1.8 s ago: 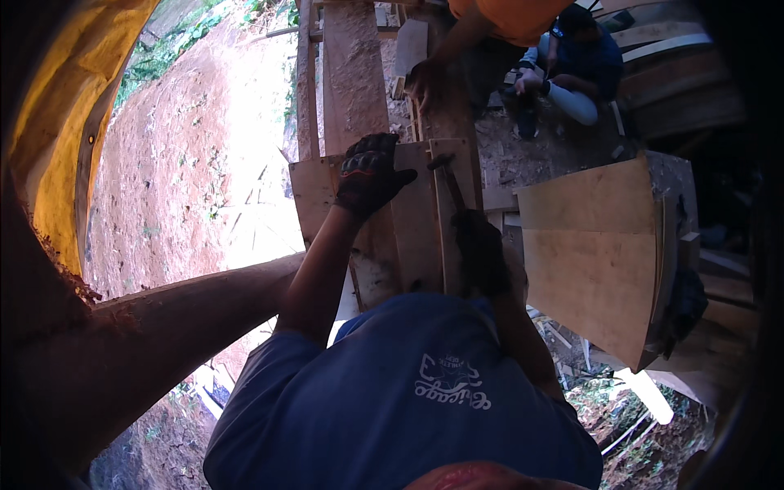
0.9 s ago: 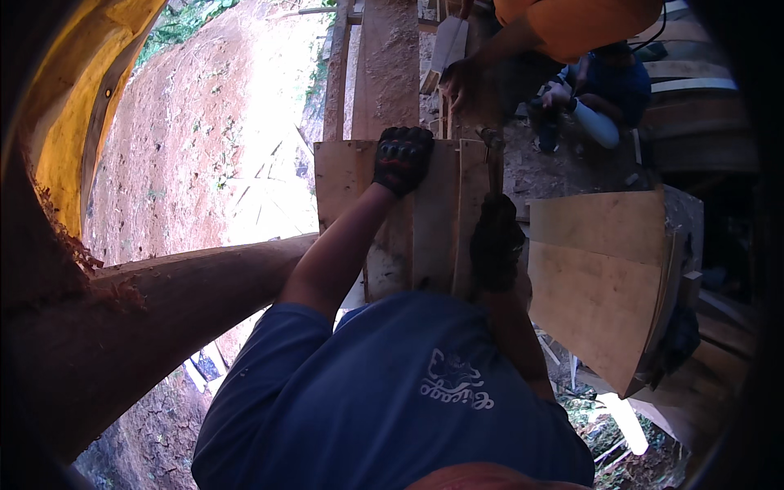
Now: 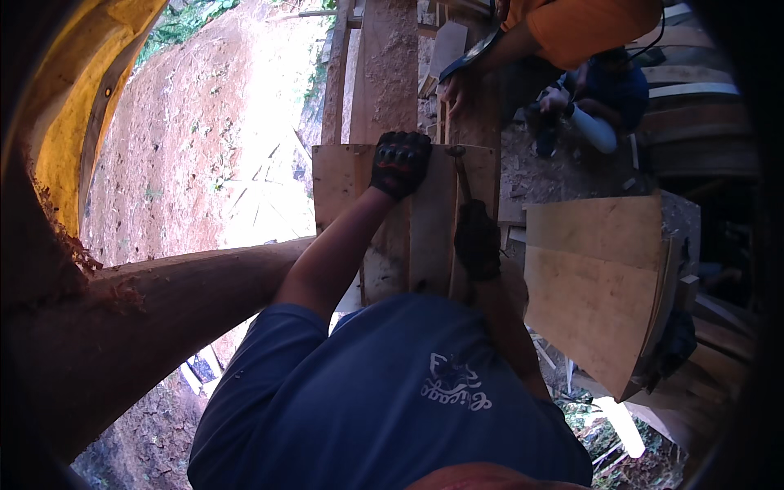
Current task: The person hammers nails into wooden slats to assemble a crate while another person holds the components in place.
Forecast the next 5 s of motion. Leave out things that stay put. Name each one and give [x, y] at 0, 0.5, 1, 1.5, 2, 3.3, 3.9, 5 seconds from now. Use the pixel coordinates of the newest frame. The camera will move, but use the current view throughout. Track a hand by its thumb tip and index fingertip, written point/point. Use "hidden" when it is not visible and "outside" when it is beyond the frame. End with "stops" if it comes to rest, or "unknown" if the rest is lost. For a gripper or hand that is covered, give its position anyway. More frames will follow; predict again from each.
hammer with wooden handle: [466, 187] [482, 182] [489, 205] [473, 185] [507, 194] [475, 179] [463, 185] [459, 184]
left hand: [424, 150]/[425, 147] [423, 149]/[423, 147] [423, 151]/[421, 149] [425, 150]/[425, 147] [421, 152]/[420, 148] [409, 137]/[405, 142] stops
right hand: [470, 216]/[471, 208] [473, 210]/[477, 203] [473, 213]/[476, 210] [474, 212]/[476, 210] [483, 208]/[488, 206] [472, 206]/[477, 206] [473, 206]/[477, 208] [465, 208]/[470, 207]

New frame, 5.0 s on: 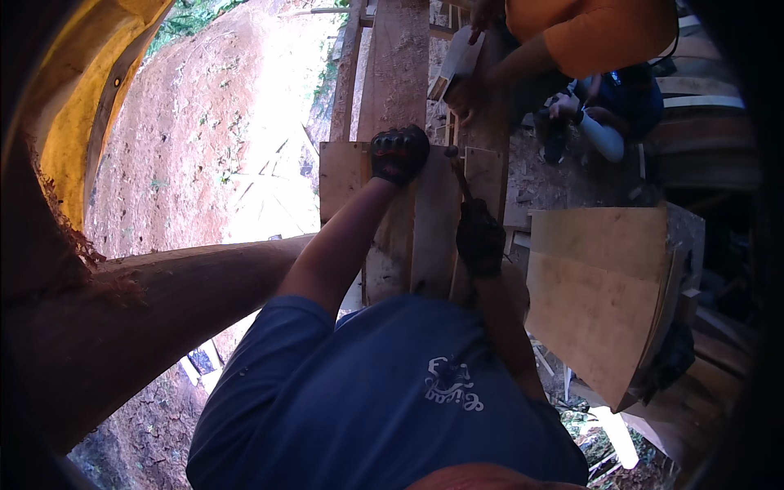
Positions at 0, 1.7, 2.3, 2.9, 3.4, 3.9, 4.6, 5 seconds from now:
hammer with wooden handle: [464, 187] [469, 185] [490, 175] [473, 178] [504, 180] [467, 183] [479, 235] [478, 232]
left hand: [416, 138]/[413, 143] [416, 143]/[410, 146] [416, 139]/[412, 144] [418, 142]/[413, 145] [416, 139]/[411, 146] [414, 137]/[411, 144] [416, 150]/[413, 148] [409, 160]/[407, 144]
right hand: [470, 212]/[475, 211] [477, 205]/[486, 209] [477, 198]/[488, 210] [471, 204]/[481, 215] [470, 201]/[478, 209] [472, 207]/[483, 215] [464, 258]/[465, 255] [460, 262]/[462, 257]

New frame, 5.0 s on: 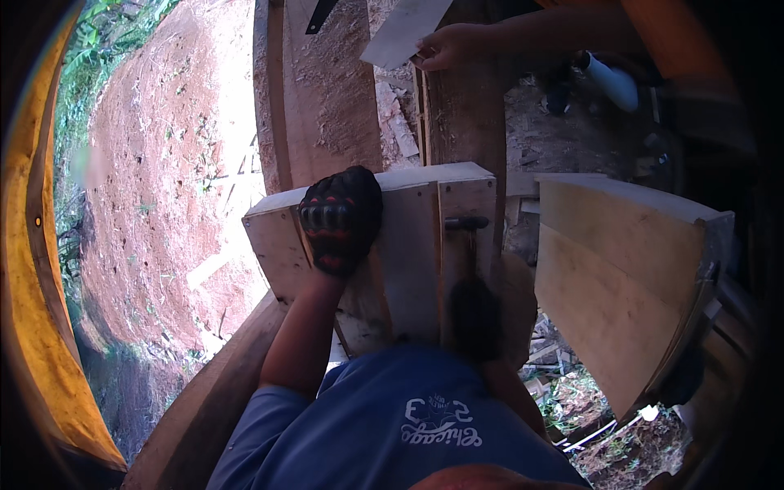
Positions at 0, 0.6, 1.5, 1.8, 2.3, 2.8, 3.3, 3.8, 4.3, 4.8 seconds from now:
hammer with wooden handle: [472, 262] [448, 213] [585, 329] [653, 357] [652, 381] [637, 399] hidden hidden hidden hidden
slatted wooden crate: [382, 261] [382, 267] [395, 283] stops
left hand: [367, 197]/[360, 177] [359, 142]/[349, 141] [331, 142]/[329, 138] [403, 266]/[379, 238] [404, 287]/[388, 261] [404, 284]/[390, 257] [391, 339]/[386, 323] [382, 354]/[377, 350] [383, 355]/[378, 353] [381, 362]/[377, 361]
right hand: [450, 304]/[453, 296] [448, 248]/[439, 238] [580, 328]/[582, 327] [650, 354]/[657, 348] [652, 379]/[661, 377] [637, 396]/[645, 393] [687, 365]/[696, 354] [685, 360]/[691, 349] [684, 373]/[687, 364] [682, 382]/[681, 374]

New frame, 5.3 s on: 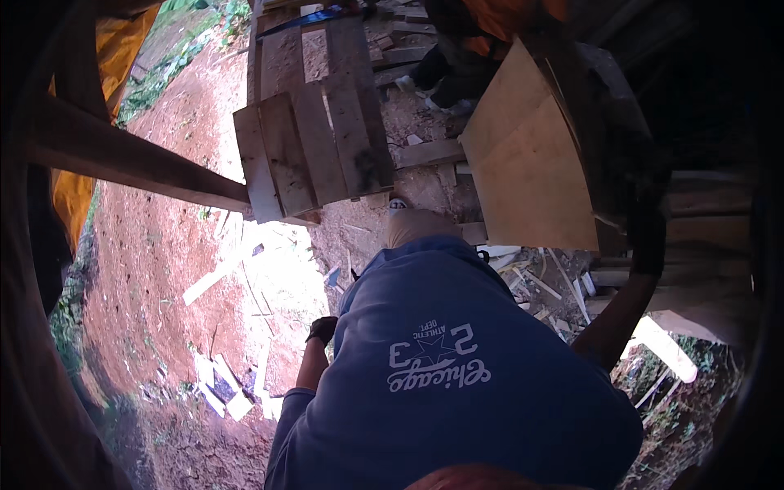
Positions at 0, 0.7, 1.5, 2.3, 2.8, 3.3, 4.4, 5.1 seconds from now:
hammer with wooden handle: [639, 202] [429, 144] [461, 122] [500, 183] [482, 148] [447, 116] [412, 119] [407, 119]
slatted wooden crate: [312, 147] [312, 147] [312, 147] [307, 151] [313, 137] [320, 138] stops
left hand: [331, 312]/[330, 318] [324, 222]/[316, 223] [322, 240]/[320, 232] [337, 201]/[327, 195] [355, 174]/[342, 167] [384, 182]/[382, 178] [391, 184]/[390, 185] [389, 188]/[390, 188]
right hand: [626, 186]/[627, 187] [428, 151]/[422, 151] [458, 129]/[456, 127] [485, 183]/[488, 189] [471, 152]/[469, 154] [434, 114]/[437, 119] [409, 125]/[400, 125] [410, 124]/[407, 129]

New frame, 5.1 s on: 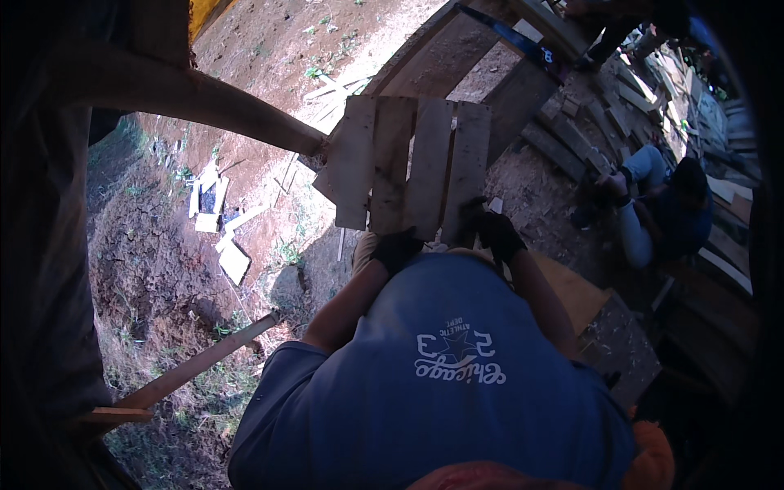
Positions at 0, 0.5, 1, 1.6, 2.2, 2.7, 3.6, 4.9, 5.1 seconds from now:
hammer with wooden handle: [483, 223] [482, 223] [480, 223] [479, 223] [482, 223] [496, 218] [491, 222] [457, 222] [450, 212]
left hand: [415, 247]/[419, 244] [420, 244]/[423, 239] [420, 248]/[422, 244] [421, 246]/[417, 246] [416, 241]/[416, 236] [449, 212]/[452, 197] [447, 225]/[457, 220] [405, 177]/[410, 170] [404, 135]/[404, 129]
right hand: [478, 229]/[474, 229] [476, 229]/[471, 227] [473, 226]/[468, 225] [471, 230]/[469, 229] [474, 228]/[473, 224] [483, 206]/[474, 205] [477, 216]/[466, 211] [441, 213]/[437, 196] [438, 205]/[433, 182]

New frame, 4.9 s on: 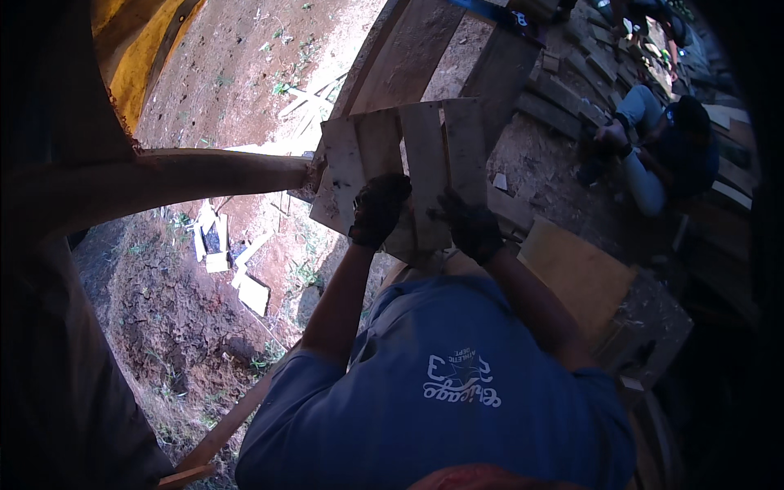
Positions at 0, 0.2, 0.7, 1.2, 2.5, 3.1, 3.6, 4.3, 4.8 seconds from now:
hammer with wooden handle: [468, 225] [458, 215] [461, 217] [457, 219] [456, 218] [457, 217] [458, 218] [462, 215] [455, 180]
left hand: [403, 194]/[407, 184] [391, 148]/[389, 142] [390, 103]/[387, 94] [392, 103]/[391, 96] [396, 107]/[398, 105] [396, 113]/[400, 104] [404, 113]/[403, 110] [416, 113]/[413, 107] [414, 113]/[412, 111]
right hand: [449, 219]/[441, 203] [444, 210]/[433, 187] [441, 208]/[435, 188] [441, 213]/[436, 191] [438, 209]/[434, 189] [434, 208]/[434, 189] [437, 207]/[434, 188] [447, 209]/[439, 191] [442, 176]/[441, 168]

